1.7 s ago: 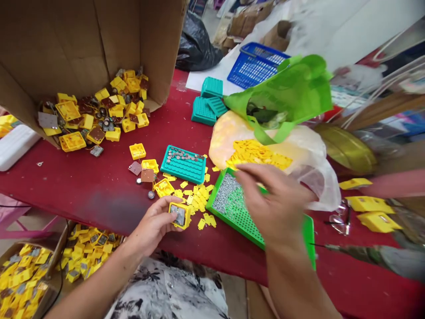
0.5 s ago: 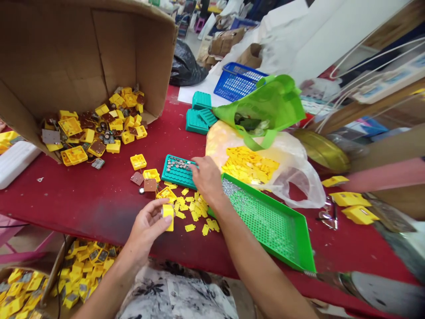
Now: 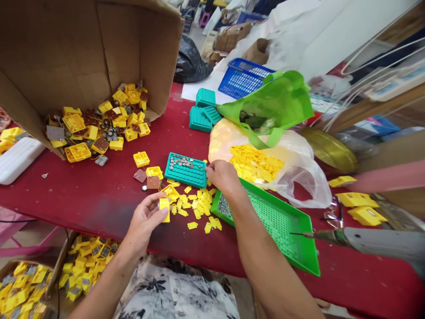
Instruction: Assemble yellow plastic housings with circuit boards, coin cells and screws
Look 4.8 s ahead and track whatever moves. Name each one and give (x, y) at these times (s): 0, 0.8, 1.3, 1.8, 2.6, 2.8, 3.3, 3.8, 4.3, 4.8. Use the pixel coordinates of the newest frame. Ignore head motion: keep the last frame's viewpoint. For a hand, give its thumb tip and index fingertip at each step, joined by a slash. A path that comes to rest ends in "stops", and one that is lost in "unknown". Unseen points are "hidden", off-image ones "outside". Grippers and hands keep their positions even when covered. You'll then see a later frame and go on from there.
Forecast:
teal coin cell tray: (186, 169) (190, 169) (206, 161) (210, 156) (223, 113) (227, 91) (206, 108) (199, 115) (198, 112) (197, 111)
empty teal tray: (212, 114) (212, 114) (212, 114) (212, 114) (212, 114) (212, 114) (212, 114) (199, 118) stops
left hand: (170, 207)/(165, 196) (170, 205)/(164, 195) (170, 207)/(164, 195) (170, 206)/(164, 194) (163, 205)/(161, 194) (162, 205)/(160, 194) stops
right hand: (205, 168)/(206, 172) (209, 170)/(211, 164) (224, 162)/(229, 152) (228, 160)/(233, 150) (238, 119)/(242, 115) (244, 84)/(249, 83) (204, 101)/(210, 95) (203, 108)/(209, 103) (194, 128)/(198, 121) (191, 125)/(195, 117)

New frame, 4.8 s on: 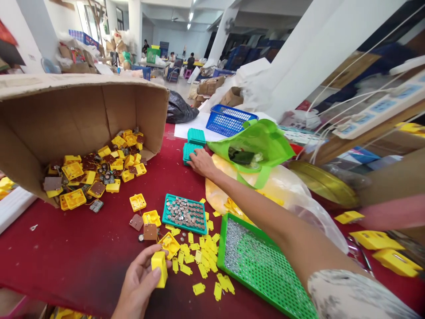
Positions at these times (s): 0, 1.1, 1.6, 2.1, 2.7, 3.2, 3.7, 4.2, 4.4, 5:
yellow plastic housing with fitted circuit board: (159, 269) (159, 269) (159, 268) (162, 273) (157, 303) (167, 288) (175, 285) (171, 283) stops
teal coin cell tray: (192, 152) (194, 153) (194, 155) (197, 160) stops
left hand: (159, 265)/(159, 247) (159, 263)/(160, 246) (159, 264)/(160, 247) (164, 272)/(165, 253) (154, 298)/(162, 277) (166, 283)/(170, 265) (177, 288)/(174, 263) (169, 281)/(171, 259) stops
right hand: (188, 163)/(190, 156) (191, 150)/(198, 146) (193, 153)/(200, 150) (191, 156)/(197, 153) (178, 189)/(175, 205) (186, 239)/(182, 241) (182, 278)/(179, 279) (200, 240)/(196, 242) (190, 236)/(189, 243) (190, 238)/(187, 242)

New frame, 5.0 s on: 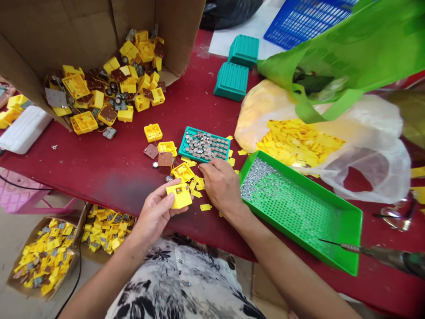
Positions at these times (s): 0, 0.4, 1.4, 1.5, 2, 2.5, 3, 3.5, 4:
left hand: (178, 193)/(182, 181) (178, 194)/(181, 181) (176, 193)/(180, 181) (175, 194)/(179, 181) (178, 196)/(181, 183) (177, 196)/(180, 183) (183, 202)/(185, 184) (186, 205)/(190, 188) (191, 200)/(189, 183)
right hand: (202, 167)/(198, 172) (199, 168)/(195, 172) (200, 165)/(199, 169) (188, 183)/(187, 188) (183, 189)/(181, 193) (183, 192)/(179, 190) (187, 196)/(186, 199) (180, 196)/(187, 187) (186, 212)/(185, 206)

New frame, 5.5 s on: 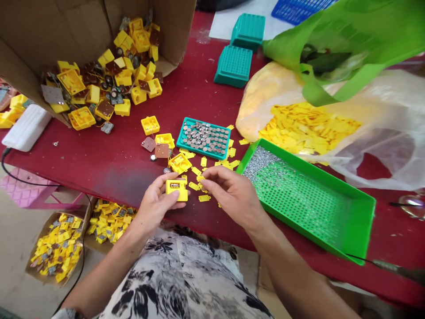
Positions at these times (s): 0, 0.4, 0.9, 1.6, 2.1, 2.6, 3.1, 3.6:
yellow plastic housing with fitted circuit board: (177, 190) (182, 189) (182, 188) (187, 194) (215, 214) (210, 211) (232, 197) (238, 199)
grey electric screwdriver: (408, 275) (408, 275) (408, 275) (408, 275) (408, 275) (408, 275) hidden outside
small yellow battery cover: (201, 178) (207, 179) (186, 187) (189, 191) (217, 210) (211, 208) (233, 194) (238, 194)
left hand: (183, 190)/(178, 175) (189, 189)/(184, 175) (190, 193)/(188, 174) (195, 196)/(193, 187) (213, 220)/(224, 203) (225, 220)/(223, 202) (248, 204)/(235, 188) (254, 204)/(240, 191)
right hand: (200, 180)/(198, 180) (205, 178)/(205, 181) (190, 185)/(188, 188) (191, 190)/(187, 190) unknown

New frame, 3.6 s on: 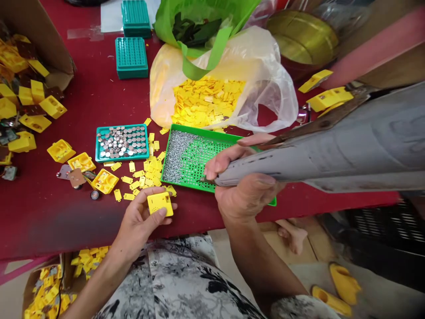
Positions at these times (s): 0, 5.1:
left hand: (170, 207)/(164, 194) (103, 245)/(107, 238)

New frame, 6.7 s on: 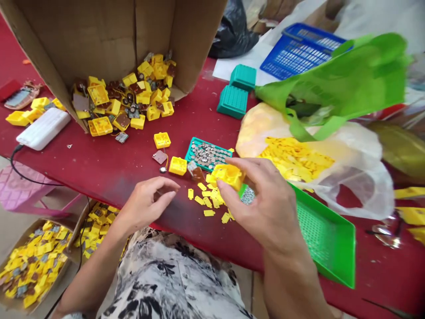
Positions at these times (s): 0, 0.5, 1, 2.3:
yellow housing with wired circuit board: (227, 176) (180, 168) (151, 165) (119, 176)
yellow housing with wired circuit board: (177, 166) (187, 180) (197, 195) (176, 159)
brown circuit board with buzzer: (197, 174) (202, 176) (211, 193) hidden
left hand: (173, 192)/(178, 191) (188, 182)/(186, 161) (161, 171)/(152, 156) (125, 175)/(119, 169)
right hand: (216, 179)/(222, 161) (208, 165)/(202, 161) (200, 191)/(198, 193) (155, 174)/(151, 171)

